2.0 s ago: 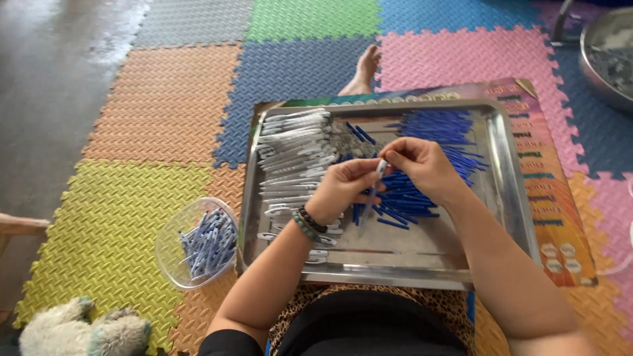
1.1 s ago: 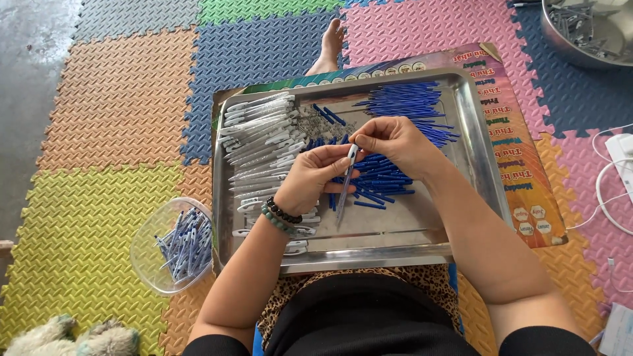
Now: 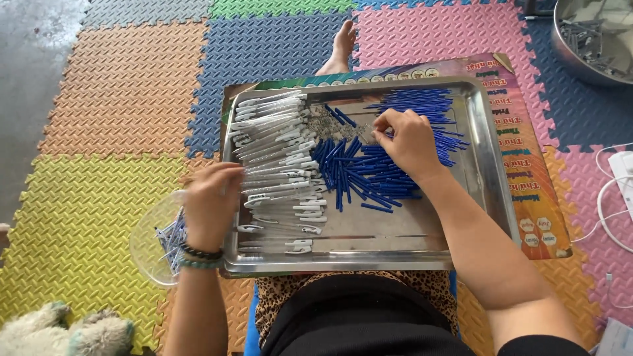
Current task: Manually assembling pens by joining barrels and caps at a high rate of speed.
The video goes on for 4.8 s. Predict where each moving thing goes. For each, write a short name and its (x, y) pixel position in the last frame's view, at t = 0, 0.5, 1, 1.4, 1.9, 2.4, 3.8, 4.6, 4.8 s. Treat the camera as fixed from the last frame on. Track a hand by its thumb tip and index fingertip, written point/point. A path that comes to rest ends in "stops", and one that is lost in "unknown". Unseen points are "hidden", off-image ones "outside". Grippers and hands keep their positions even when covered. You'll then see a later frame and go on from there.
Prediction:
clear pen barrel with white clip: hidden hidden (343, 155) (348, 167) (344, 171) (348, 175) stops
left hand: (242, 175)/(245, 170) (287, 177)/(288, 172) (349, 146)/(355, 130) (350, 157)/(357, 143) (350, 156)/(351, 139) (350, 157)/(354, 144) (349, 155)/(351, 130) stops
right hand: (374, 135)/(376, 129) (381, 124)/(377, 119) (371, 127)/(369, 123) (367, 137)/(362, 134) (411, 127)/(411, 123) (410, 123)/(410, 120) (376, 130)/(371, 125) (379, 126)/(372, 123) (382, 125)/(377, 121)

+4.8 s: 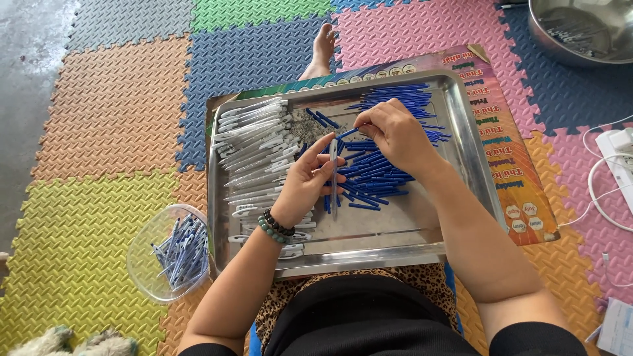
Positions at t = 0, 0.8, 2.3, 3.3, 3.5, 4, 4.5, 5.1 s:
short blue pen plunger: (347, 133) (352, 139) (346, 148) hidden hidden hidden hidden hidden
left hand: (330, 162)/(329, 134) (342, 173)/(348, 155) (337, 168)/(343, 155) (171, 223)/(163, 211) (214, 180)/(215, 168) (295, 174)/(295, 168) (332, 153)/(336, 143) (319, 150)/(325, 136)
right hand: (359, 127)/(355, 124) (357, 128)/(354, 123) (349, 142)/(346, 143) (347, 139)/(351, 137) (353, 134)/(355, 133) (365, 124)/(358, 114) (346, 135)/(346, 126) (379, 120)/(378, 114)

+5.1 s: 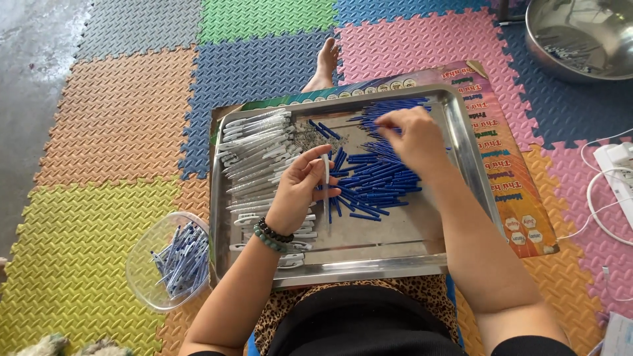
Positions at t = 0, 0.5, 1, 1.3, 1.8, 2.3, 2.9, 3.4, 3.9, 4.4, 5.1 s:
clear pen barrel with white clip: (326, 191) (328, 193) (330, 198) (333, 202) (331, 195) (329, 198) (333, 202) stops
short blue pen plunger: hidden hidden hidden hidden hidden (353, 146) (353, 153) (349, 155) (346, 159) (343, 165) (344, 164)
left hand: (321, 162)/(327, 148) (325, 166)/(329, 152) (330, 169)/(336, 155) (338, 176)/(344, 163) (329, 167)/(332, 146) (329, 171)/(334, 157) (336, 176)/(342, 161) (341, 179)/(347, 165) (338, 177)/(345, 165) stops
right hand: (380, 132)/(378, 127) (390, 132)/(392, 128) (359, 146)/(350, 143) (355, 151)/(348, 151) (363, 153)/(364, 149) (360, 147)/(360, 145) (354, 151)/(354, 137) (354, 147)/(351, 138) (351, 154)/(347, 151) (344, 160)/(345, 160) (343, 160)/(343, 161)

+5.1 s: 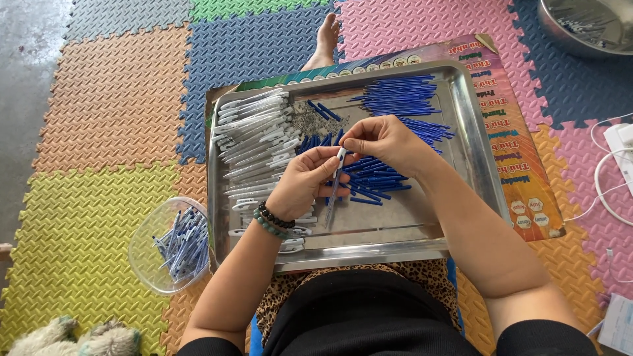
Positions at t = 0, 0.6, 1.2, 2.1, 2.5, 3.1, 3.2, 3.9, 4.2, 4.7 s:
clear pen barrel with white clip: (334, 188) (324, 175) (318, 173) (183, 147) hidden hidden hidden hidden hidden hidden
short blue pen plunger: (342, 148) (320, 131) hidden hidden hidden hidden hidden hidden hidden hidden
left hand: (334, 159)/(341, 152) (316, 145)/(317, 120) (309, 142)/(314, 125) (193, 148)/(171, 119) (150, 202)/(135, 186) (270, 189)/(270, 183) (274, 176)/(279, 167) (336, 158)/(339, 143) (331, 153)/(337, 140) (328, 156)/(330, 135)
right hand: (341, 144)/(341, 145) (371, 104)/(374, 101) (360, 128)/(361, 125) (365, 116)/(362, 115) (363, 119)/(364, 116) (355, 123)/(348, 115) (353, 126)/(348, 120) (349, 133)/(347, 130) (382, 111)/(380, 109) (411, 116)/(408, 119)

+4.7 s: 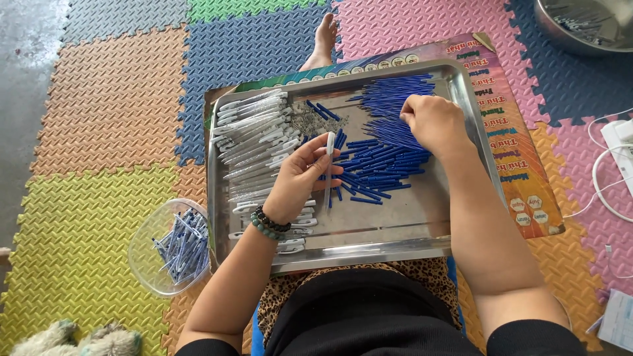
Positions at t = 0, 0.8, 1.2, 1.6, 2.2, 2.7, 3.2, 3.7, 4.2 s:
clear pen barrel with white clip: (328, 170) (332, 184) (332, 181) (329, 174) (330, 180) (334, 183) (333, 181) (333, 182) (280, 155)
thin blue ink refill: hidden (355, 134) (332, 181) (329, 180) (330, 183) (333, 187) (332, 186) (332, 188) hidden
left hand: (326, 156)/(328, 135) (336, 165)/(340, 141) (333, 164)/(336, 135) (326, 155)/(327, 130) (330, 161)/(334, 138) (336, 167)/(343, 146) (333, 164)/(339, 145) (333, 164)/(341, 146) (276, 154)/(276, 130)
right hand: (409, 115)/(407, 118) (366, 115)/(359, 113) (352, 128)/(342, 121) (368, 143)/(372, 141) (358, 127)/(352, 123) (355, 126)/(355, 121) (349, 134)/(345, 134) (346, 137)/(344, 137) (358, 137)/(359, 136)

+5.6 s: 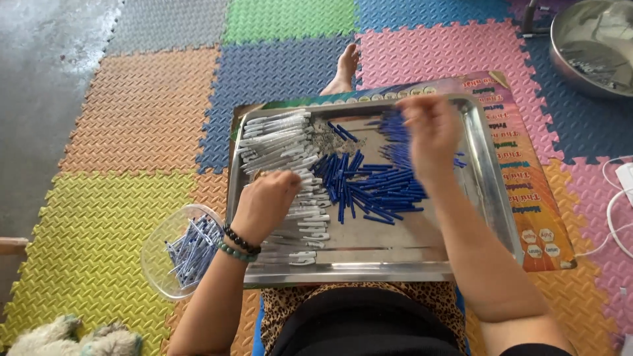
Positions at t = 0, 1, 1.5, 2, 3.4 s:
clear pen barrel with white clip: hidden (344, 186) (343, 188) (338, 191) (343, 198)
left hand: (296, 187)/(295, 183) (350, 174)/(350, 151) (351, 175)/(351, 154) (347, 172)/(344, 151) (350, 177)/(352, 157)
right hand: (410, 106)/(407, 103) (363, 142)/(359, 141) (358, 151)/(355, 149) (409, 148)/(409, 150) (363, 151)/(348, 140)

